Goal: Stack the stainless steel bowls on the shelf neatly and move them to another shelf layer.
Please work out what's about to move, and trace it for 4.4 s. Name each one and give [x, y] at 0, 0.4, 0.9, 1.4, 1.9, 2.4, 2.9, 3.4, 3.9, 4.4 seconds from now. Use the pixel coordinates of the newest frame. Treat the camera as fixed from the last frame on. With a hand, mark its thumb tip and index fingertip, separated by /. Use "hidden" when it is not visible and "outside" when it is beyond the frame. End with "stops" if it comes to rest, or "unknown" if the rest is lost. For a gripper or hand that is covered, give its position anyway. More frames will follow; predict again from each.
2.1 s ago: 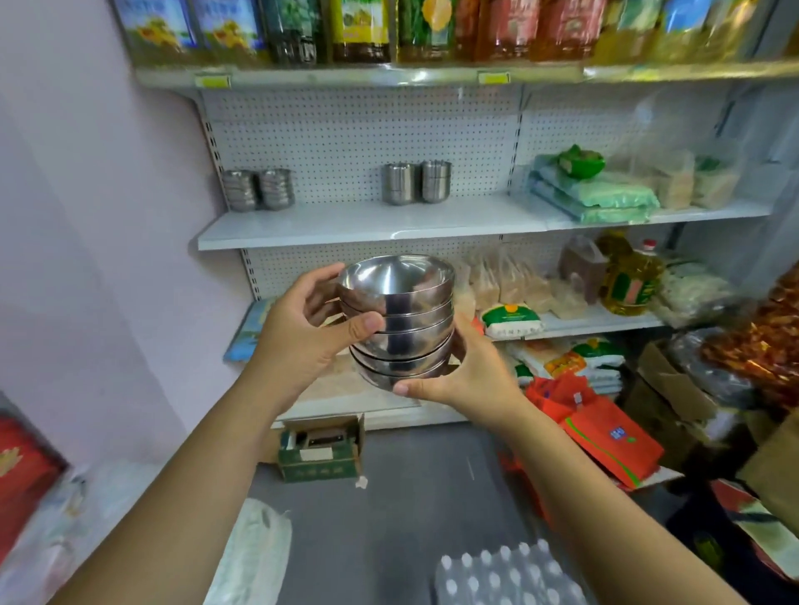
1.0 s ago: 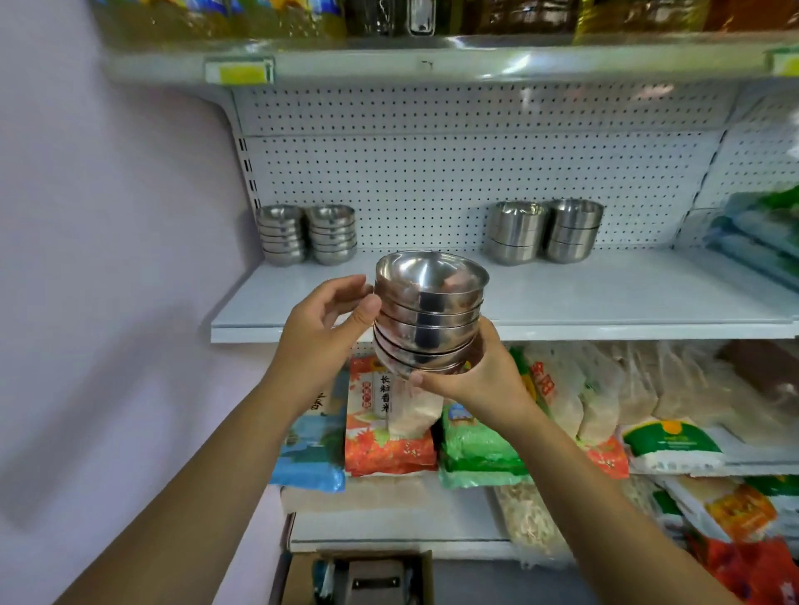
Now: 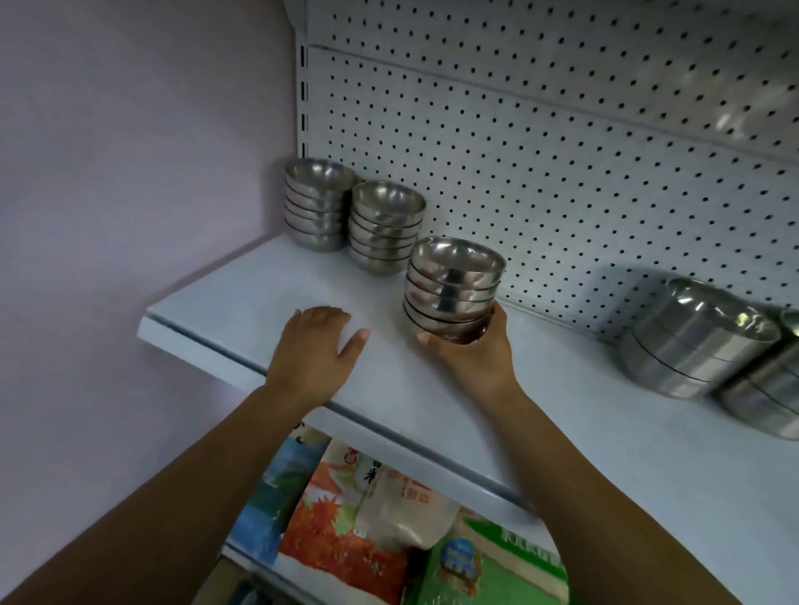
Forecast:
stack of small steel bowls: [452, 288] [450, 260] [459, 250] [457, 259] hidden hidden hidden hidden hidden hidden
left hand: [363, 329]/[343, 324] [359, 328]/[342, 324] [358, 330]/[340, 321] [337, 386]/[320, 355] outside unknown
right hand: [421, 338]/[474, 296] [421, 306]/[467, 276] [422, 288]/[476, 271] [392, 377]/[416, 322] outside unknown

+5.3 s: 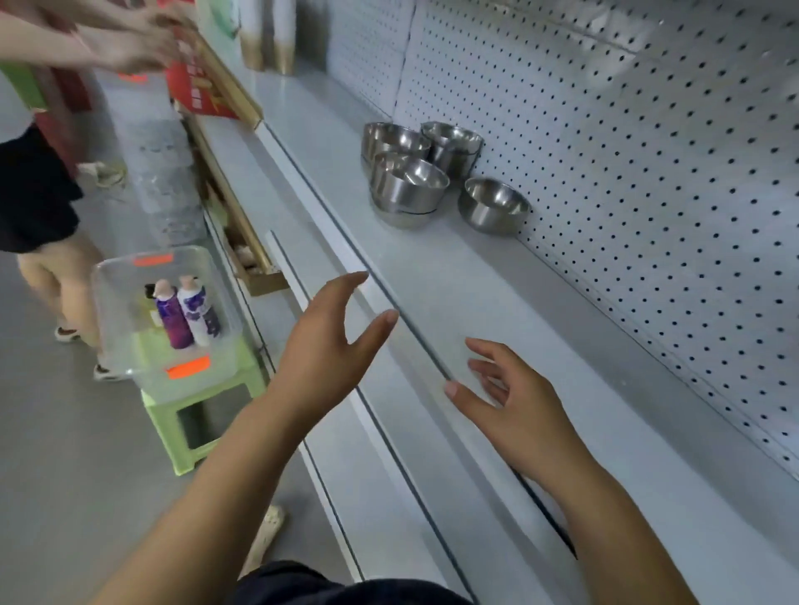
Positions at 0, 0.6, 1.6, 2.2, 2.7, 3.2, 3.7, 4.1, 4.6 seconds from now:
large straight-sided steel bowl: [409, 183] [409, 183] [431, 177] [400, 193] [396, 174] stops
large straight-sided steel bowl: [493, 206] [493, 206] [493, 206] [493, 206] [493, 206] [492, 203] [484, 165] [451, 211] [453, 216]
left hand: [393, 311]/[366, 268] [391, 207]/[373, 154] [384, 199]/[383, 171] [378, 204]/[371, 199] [403, 246]/[417, 201] [404, 245]/[415, 213] [403, 241]/[414, 210] [405, 245]/[412, 216] [397, 216]/[405, 209]
right hand: [447, 388]/[462, 340] [429, 196]/[451, 183] [437, 222]/[457, 219] [429, 254]/[454, 239] [494, 204]/[505, 200] [483, 216]/[499, 218] [485, 190]/[499, 182] [454, 237]/[472, 226] [424, 243]/[509, 224]

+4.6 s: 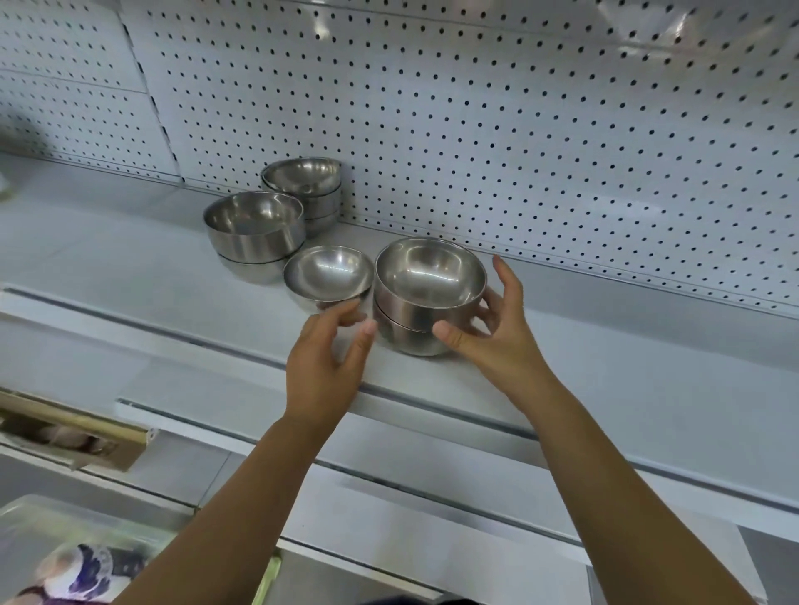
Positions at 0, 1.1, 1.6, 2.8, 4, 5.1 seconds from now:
large straight-sided steel bowl: [419, 334] [410, 323] [411, 329] [419, 269] [447, 257] [447, 255]
large straight-sided steel bowl: [429, 282] [426, 282] [427, 304] [433, 267] [455, 258] [455, 260]
large straight-sided steel bowl: [255, 225] [281, 195] [421, 232] [445, 226] [466, 222] [464, 223]
large straight-sided steel bowl: [308, 193] [308, 193] [308, 193] [308, 193] [308, 193] [302, 175]
small shallow steel bowl: [302, 176] [302, 176] [302, 176] [313, 169] [378, 221] [376, 230]
left hand: [369, 320]/[358, 302] [299, 232]/[269, 217] [389, 265]/[375, 241] [322, 183]/[316, 172] [374, 237]/[378, 232] [333, 199]/[319, 197]
right hand: [432, 333]/[485, 256] [403, 339]/[467, 263] [401, 339]/[467, 261] [407, 286]/[480, 238] [419, 276]/[501, 236] [416, 273]/[497, 234]

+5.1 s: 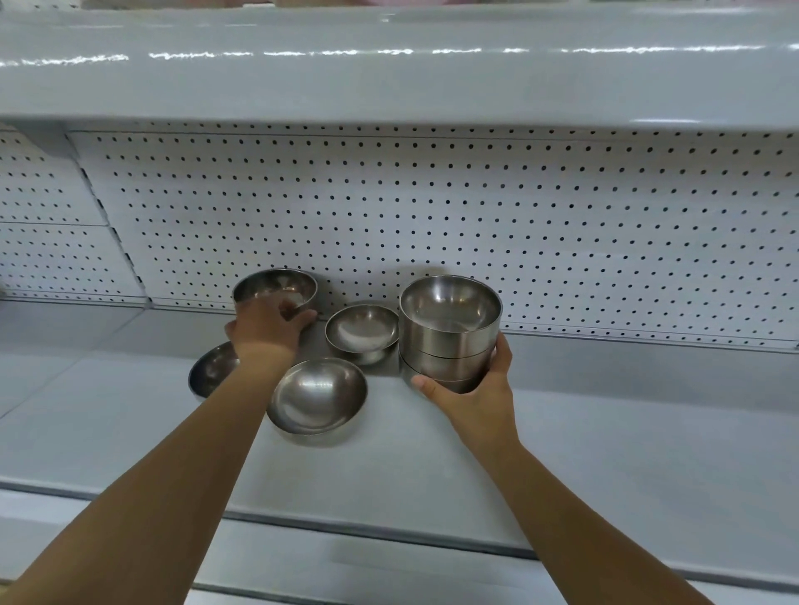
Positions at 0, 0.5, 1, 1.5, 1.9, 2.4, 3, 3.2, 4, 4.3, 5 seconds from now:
large straight-sided steel bowl: [446, 379] [441, 378] [442, 381] [444, 384] [444, 385] [443, 385] [623, 503] outside hidden hidden hidden
large straight-sided steel bowl: [448, 359] [445, 358] [445, 359] [446, 364] [446, 365] [445, 366] [623, 473] outside hidden hidden hidden
large straight-sided steel bowl: [449, 317] [448, 315] [447, 316] [449, 339] [450, 340] [447, 342] [621, 437] outside hidden hidden hidden
large straight-sided steel bowl: [276, 293] [278, 299] [373, 257] [484, 298] [488, 303] [482, 307] outside hidden hidden hidden hidden
left hand: [311, 307]/[296, 306] [293, 296]/[293, 300] [373, 267]/[370, 260] [440, 303]/[436, 297] [443, 311]/[443, 287] [419, 279]/[422, 279] [562, 351]/[575, 351] [793, 421]/[769, 404] unknown
right hand: [410, 382]/[484, 324] [410, 382]/[484, 322] [412, 382]/[484, 323] [413, 385]/[484, 322] [414, 386]/[482, 326] [416, 389]/[485, 328] [603, 513]/[655, 402] outside unknown

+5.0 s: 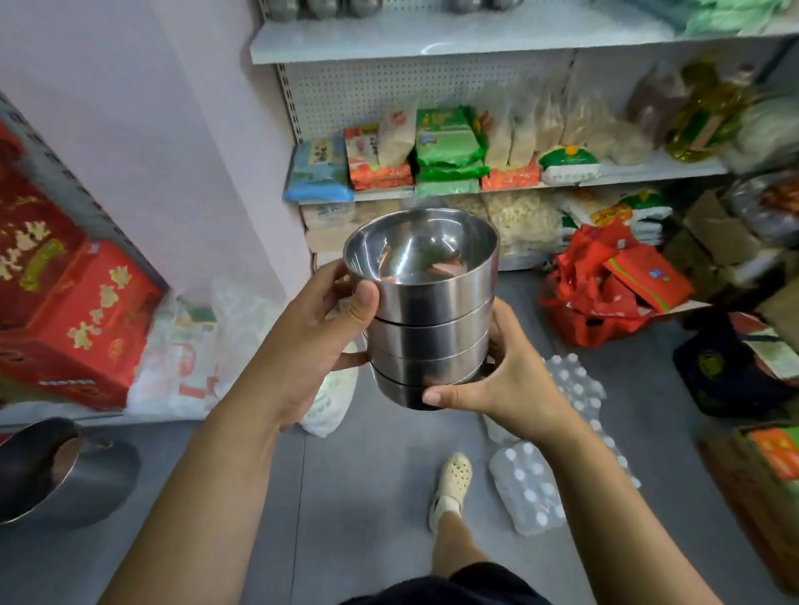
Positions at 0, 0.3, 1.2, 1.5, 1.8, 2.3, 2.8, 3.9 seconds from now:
large straight-sided steel bowl: [426, 388] [456, 221] [451, 54] [467, 41] [502, 11] [554, 0] outside outside
large straight-sided steel bowl: [427, 363] [457, 203] [453, 44] [472, 32] [507, 1] outside outside outside
large straight-sided steel bowl: [427, 336] [457, 182] [455, 32] [477, 20] outside outside outside outside
large straight-sided steel bowl: [422, 267] [452, 128] outside outside outside outside outside outside
left hand: [382, 284]/[382, 262] [434, 110]/[424, 135] outside/[439, 7] outside outside outside outside outside
right hand: [427, 401]/[462, 294] [455, 238]/[479, 166] [449, 68]/[474, 35] [468, 53]/[496, 29] [500, 24]/[531, 2] [548, 3]/outside outside outside

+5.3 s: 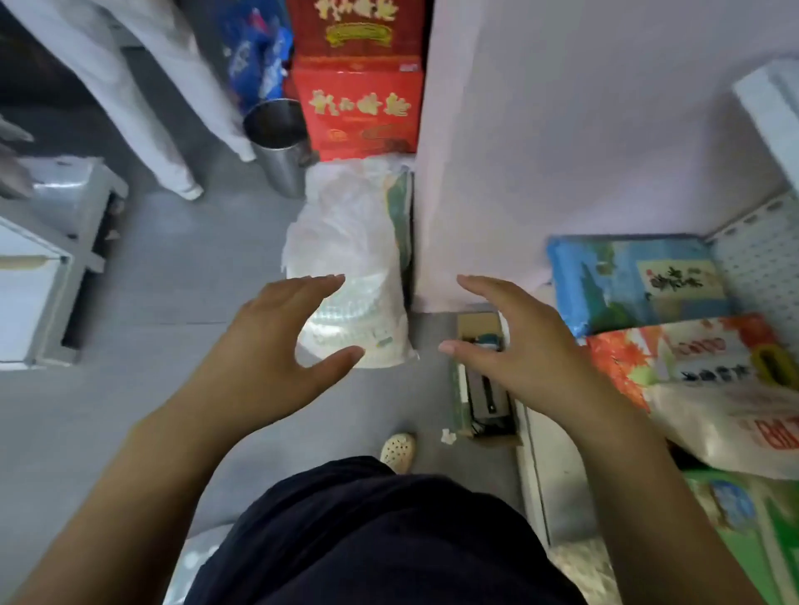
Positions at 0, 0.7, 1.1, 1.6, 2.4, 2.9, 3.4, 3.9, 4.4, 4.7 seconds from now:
left hand: [359, 353]/[345, 275] outside outside outside outside outside outside outside outside outside
right hand: [443, 343]/[456, 273] [69, 347]/[48, 310] outside outside outside outside outside outside outside outside

